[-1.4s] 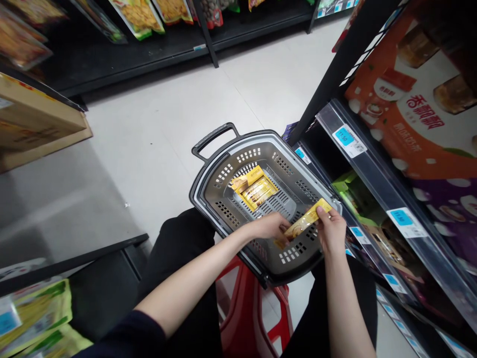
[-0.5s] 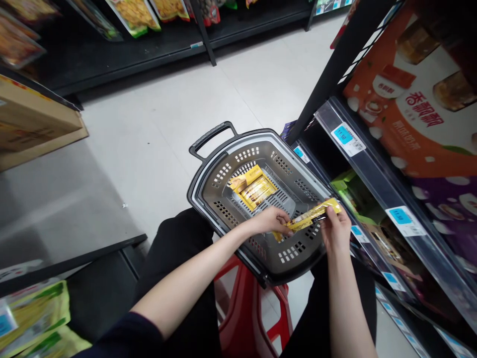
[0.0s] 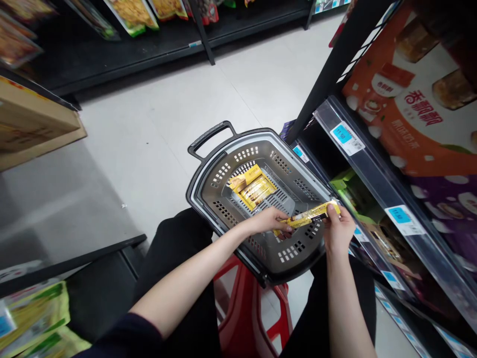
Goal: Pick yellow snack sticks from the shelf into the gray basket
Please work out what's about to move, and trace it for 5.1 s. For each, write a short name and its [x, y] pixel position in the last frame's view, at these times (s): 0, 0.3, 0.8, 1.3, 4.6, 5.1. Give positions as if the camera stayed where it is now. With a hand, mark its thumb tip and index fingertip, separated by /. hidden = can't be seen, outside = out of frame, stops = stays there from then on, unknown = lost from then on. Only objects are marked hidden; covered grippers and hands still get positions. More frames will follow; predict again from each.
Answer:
yellow snack stick: [309, 217] [309, 217] [302, 202] [307, 209] hidden hidden
left hand: [293, 231]/[293, 231] [291, 237]/[300, 225] [278, 196]/[281, 194] [286, 200]/[285, 209] [258, 210]/[266, 212] unknown

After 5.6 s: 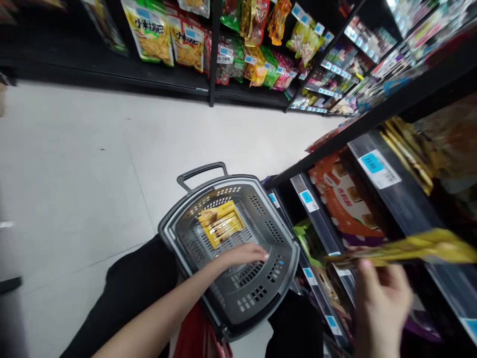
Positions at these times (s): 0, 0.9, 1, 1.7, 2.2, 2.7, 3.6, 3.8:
yellow snack stick: [402, 251] [280, 260] [280, 260] [277, 256] [276, 257] [277, 260] stops
left hand: [266, 259]/[266, 259] [271, 276]/[265, 283] [272, 275]/[265, 284] [268, 268]/[263, 267] [266, 267]/[263, 269] [270, 259]/[265, 270] [266, 278]/[268, 272] [267, 277]/[269, 271]

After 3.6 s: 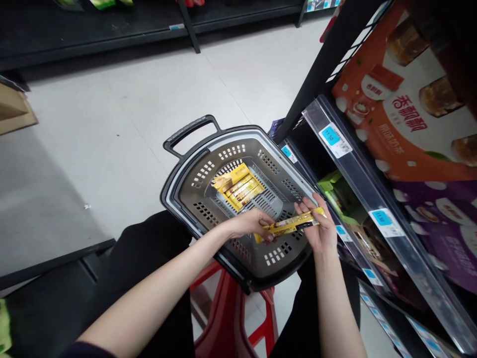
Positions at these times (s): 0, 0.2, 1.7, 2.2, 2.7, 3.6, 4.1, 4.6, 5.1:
yellow snack stick: [292, 224] [292, 224] [242, 191] [241, 192] [239, 191] hidden hidden hidden hidden
left hand: [273, 244]/[278, 235] [275, 242]/[280, 235] [240, 228]/[244, 223] [241, 225]/[245, 220] [241, 220]/[245, 219] [231, 212]/[240, 207] [252, 214]/[257, 209] [285, 236]/[291, 220] [281, 234]/[279, 233]
right hand: [313, 211]/[314, 195] [315, 210]/[314, 195] [251, 187]/[254, 188] [242, 188]/[245, 191] [239, 193]/[240, 197] unknown

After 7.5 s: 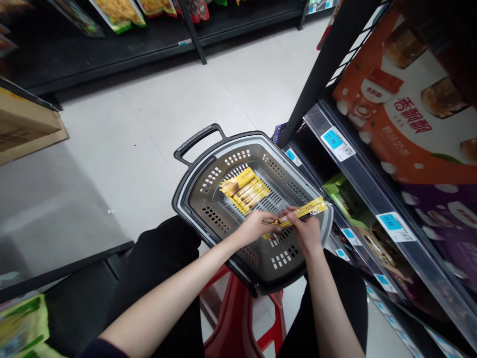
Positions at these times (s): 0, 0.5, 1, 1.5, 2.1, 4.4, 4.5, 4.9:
yellow snack stick: [297, 215] [297, 223] [296, 229] [295, 211] [297, 223] [240, 192] [240, 192] hidden
left hand: [284, 231]/[283, 227] [285, 243]/[283, 239] [280, 232]/[283, 239] [281, 238]/[278, 226] [277, 241]/[279, 231] [251, 227]/[254, 224] [247, 223]/[251, 222] [239, 215]/[247, 213]
right hand: [288, 214]/[290, 208] [321, 207]/[318, 208] [334, 212]/[324, 208] [278, 221]/[281, 212] [318, 208]/[318, 209] unknown

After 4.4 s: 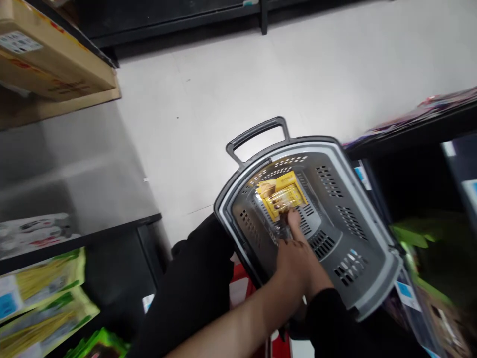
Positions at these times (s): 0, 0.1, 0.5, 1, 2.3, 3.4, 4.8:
yellow snack stick: hidden hidden hidden hidden [384, 278] [399, 309] [294, 213]
left hand: [301, 256]/[300, 250] [298, 250]/[298, 247] [293, 241]/[296, 235] [297, 241]/[302, 232] [374, 336]/[353, 317] [370, 335]/[349, 310] [300, 261]/[301, 258]

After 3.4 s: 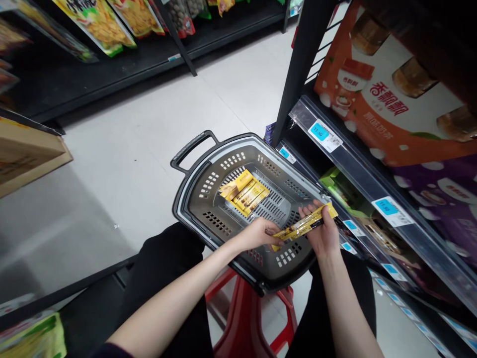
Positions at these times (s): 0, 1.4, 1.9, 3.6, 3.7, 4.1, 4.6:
yellow snack stick: [303, 226] [256, 203] hidden hidden hidden hidden hidden
yellow snack stick: hidden hidden hidden hidden hidden [311, 223] [295, 217]
left hand: [286, 249]/[280, 243] [251, 230]/[255, 230] [261, 236]/[264, 225] [258, 222]/[262, 220] [258, 222]/[261, 220] [275, 252]/[295, 248] [285, 253]/[286, 254]
right hand: [326, 204]/[315, 203] [261, 196]/[264, 200] unknown

